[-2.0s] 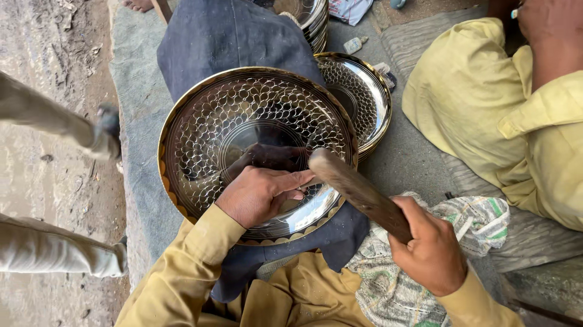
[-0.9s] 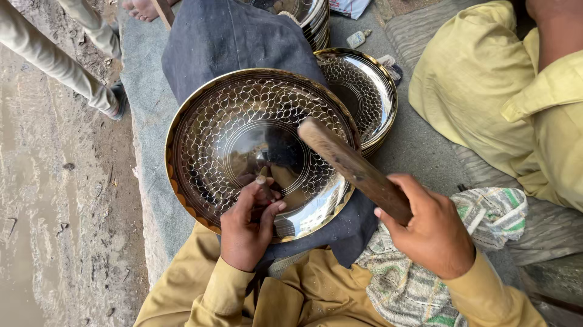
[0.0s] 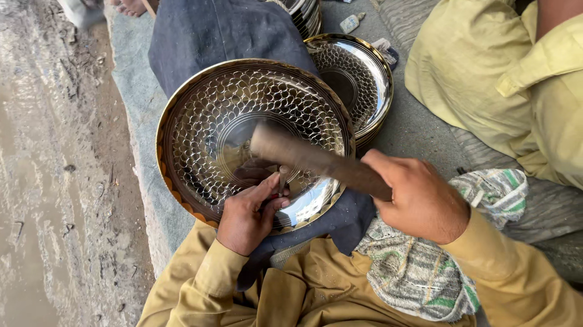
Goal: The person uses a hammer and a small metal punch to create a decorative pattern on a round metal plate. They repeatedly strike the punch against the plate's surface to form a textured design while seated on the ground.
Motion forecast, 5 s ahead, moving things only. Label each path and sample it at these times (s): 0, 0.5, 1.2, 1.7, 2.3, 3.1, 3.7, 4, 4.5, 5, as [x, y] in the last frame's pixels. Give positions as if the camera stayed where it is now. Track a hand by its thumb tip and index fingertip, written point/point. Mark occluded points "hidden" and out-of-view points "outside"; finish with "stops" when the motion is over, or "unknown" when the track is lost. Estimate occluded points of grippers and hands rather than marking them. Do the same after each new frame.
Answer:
wooden stick mallet: [337, 167] [355, 200] [347, 146] [377, 187] [314, 159] [350, 170] [377, 203] [397, 211] [393, 205] [359, 169]
small metal punch: [282, 180] [300, 190] [213, 187] [298, 191] [257, 182] [281, 180] [315, 189] [320, 192] [316, 192] [285, 178]
round patterned metal plate: [256, 146] [262, 144] [251, 154] [249, 157] [251, 153] [251, 149] [252, 151] [256, 146] [250, 149] [255, 147]
left hand: [282, 202]/[281, 170] [295, 209]/[303, 179] [234, 206]/[218, 180] [292, 212]/[300, 184] [272, 200]/[257, 184] [287, 200]/[281, 174] [295, 205]/[317, 183] [291, 203]/[317, 184] [294, 206]/[313, 185] [282, 196]/[283, 170]
right hand: [377, 195]/[367, 170] [376, 235]/[376, 210] [339, 190]/[350, 177] [387, 221]/[397, 191] [365, 186]/[350, 148] [402, 194]/[392, 172] [381, 240]/[393, 217] [382, 236]/[396, 223] [385, 223]/[398, 208] [395, 192]/[392, 175]

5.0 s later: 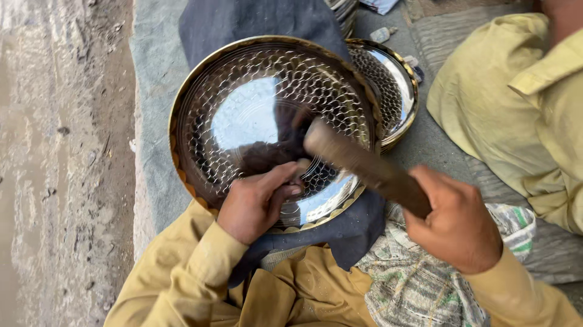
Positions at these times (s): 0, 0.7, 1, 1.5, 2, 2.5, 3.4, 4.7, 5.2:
wooden stick mallet: [375, 174] [324, 136] [324, 139] [383, 177] [376, 205] [406, 210] [339, 150] [372, 196] [360, 229]
small metal punch: [300, 170] [250, 181] [247, 182] [284, 179] [319, 176] [320, 188] [255, 186] [303, 183] [323, 205]
round patterned metal plate: [275, 134] [273, 125] [269, 122] [271, 131] [280, 126] [272, 132] [271, 129] [275, 129] [275, 131]
left hand: [293, 188]/[299, 161] [280, 183]/[264, 181] [279, 183]/[261, 180] [286, 184]/[283, 175] [311, 193]/[321, 171] [295, 201]/[317, 179] [277, 189]/[263, 184] [306, 196]/[312, 175] [298, 205]/[330, 202]
right hand: [409, 204]/[409, 186] [355, 147]/[339, 114] [329, 143]/[329, 122] [436, 202]/[411, 166] [386, 241]/[397, 223] [398, 233]/[415, 217] [344, 165]/[333, 140] [417, 229]/[405, 186] [362, 257]/[375, 241]

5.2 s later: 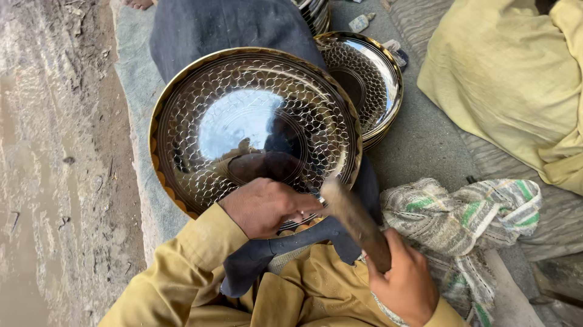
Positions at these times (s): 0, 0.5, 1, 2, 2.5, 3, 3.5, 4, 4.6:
wooden stick mallet: [359, 227] [392, 218] [348, 188] [306, 120] [325, 129] [363, 174] [400, 224] [392, 215] [359, 132]
small metal punch: [314, 210] [318, 201] [279, 185] [255, 182] [251, 179] [285, 183] [326, 203] [330, 205] [246, 171]
left hand: [290, 214]/[321, 206] [287, 208]/[319, 195] [279, 199]/[279, 173] [278, 194]/[263, 183] [278, 190]/[258, 182] [292, 200]/[286, 178] [306, 214]/[327, 195] [304, 209]/[332, 197] [266, 197]/[254, 162]
right hand: [364, 256]/[375, 237] [381, 242]/[405, 227] [393, 214]/[388, 194] [357, 170]/[358, 129] [378, 131]/[360, 109] [416, 194]/[403, 182] [381, 248]/[401, 243] [382, 245]/[401, 239] [347, 187]/[359, 158]

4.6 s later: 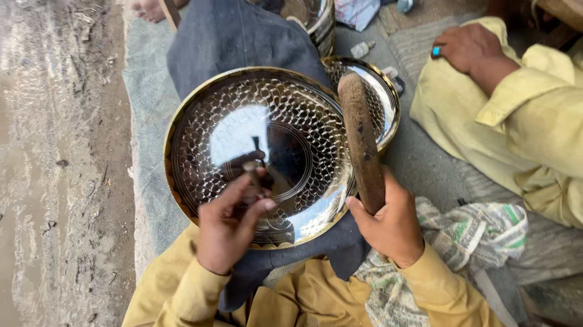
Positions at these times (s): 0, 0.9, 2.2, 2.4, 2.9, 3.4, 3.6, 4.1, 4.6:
wooden stick mallet: [363, 147] [357, 158] [379, 182] [351, 144] [381, 180] [370, 230] [401, 206] [369, 185] [345, 168]
small metal punch: [254, 177] [289, 174] [311, 179] [275, 180] [301, 191] [326, 202] [311, 183] [309, 182] [267, 193]
left hand: [272, 203]/[262, 169] [296, 189]/[291, 162] [301, 195]/[309, 173] [289, 192]/[280, 174] [289, 198]/[288, 187] [309, 213]/[327, 196] [304, 202]/[313, 175] [289, 199]/[303, 176] [277, 196]/[266, 193]
right hand: [349, 198]/[361, 171] [422, 182]/[403, 153] [403, 214]/[407, 191] [395, 178]/[396, 152] [419, 193]/[393, 167] [383, 260]/[391, 235] [395, 242]/[413, 225] [406, 218]/[409, 195] [373, 171]/[355, 153]

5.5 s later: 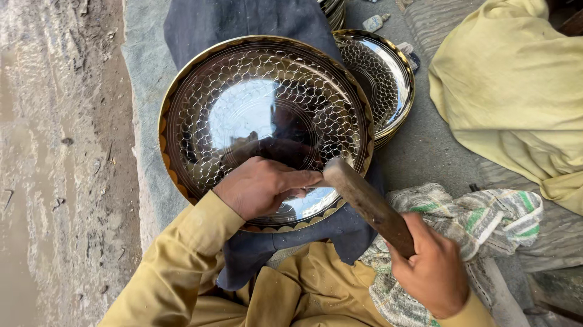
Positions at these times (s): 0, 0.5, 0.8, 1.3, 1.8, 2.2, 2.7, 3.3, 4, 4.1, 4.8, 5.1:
wooden stick mallet: [372, 211] [422, 181] [366, 183] [311, 154] [364, 188] [387, 205] [390, 195] [410, 189] [400, 182] [403, 187] [315, 158] [330, 162]
small metal punch: [317, 183] [312, 172] [295, 171] [252, 183] [269, 171] [284, 161] [255, 182] [222, 205] [293, 176] [298, 179] [246, 194] [257, 188]
round patterned metal plate: [266, 134] [262, 140] [267, 136] [266, 133] [267, 137] [265, 150] [265, 150] [265, 150] [226, 153] [229, 153] [251, 140] [257, 146]
left hand: [299, 194]/[321, 178] [295, 188]/[312, 163] [291, 184]/[298, 162] [275, 188]/[258, 182] [292, 192]/[296, 173] [275, 176]/[282, 161] [139, 196]/[126, 176] [245, 227]/[238, 212] [282, 192]/[291, 167] [281, 196]/[293, 171] [263, 191]/[248, 189] [266, 193]/[251, 183]
right hand: [387, 240]/[394, 229] [410, 211]/[432, 198] [408, 212]/[402, 190] [351, 158]/[333, 133] [409, 212]/[402, 193] [385, 240]/[402, 224] [383, 230]/[393, 214] [403, 220]/[415, 203] [393, 210]/[416, 186] [389, 209]/[409, 190] [325, 156]/[312, 140] [374, 169]/[348, 146]

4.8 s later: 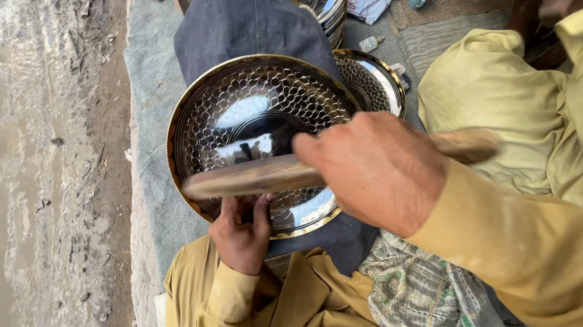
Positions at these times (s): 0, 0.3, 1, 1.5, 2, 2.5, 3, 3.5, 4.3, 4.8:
wooden stick mallet: [319, 167] [332, 173] [365, 228] [356, 187] [317, 163] [362, 158] [334, 170] [362, 222] [353, 188] [330, 149]
small metal punch: [248, 199] [258, 194] [315, 204] [291, 182] [252, 188] [262, 185] [271, 181] [308, 196] [263, 191] [239, 187]
round patterned metal plate: [265, 146] [269, 152] [276, 148] [278, 150] [282, 137] [288, 129] [291, 143] [294, 144] [297, 141] [294, 127]
left hand: [264, 197]/[250, 195] [266, 200]/[253, 189] [289, 211]/[313, 197] [280, 198]/[288, 177] [267, 192]/[256, 188] [265, 193]/[246, 179] [282, 198]/[276, 180] [292, 209]/[306, 190] [275, 199]/[264, 179] [268, 190]/[250, 188]
right hand: [329, 166]/[317, 151] [371, 182]/[348, 159] [361, 256]/[370, 237] [383, 228]/[386, 193] [336, 162]/[325, 146] [327, 176]/[325, 152] [379, 200]/[372, 172] [377, 257]/[387, 241] [378, 202]/[362, 178] [321, 152]/[316, 131]

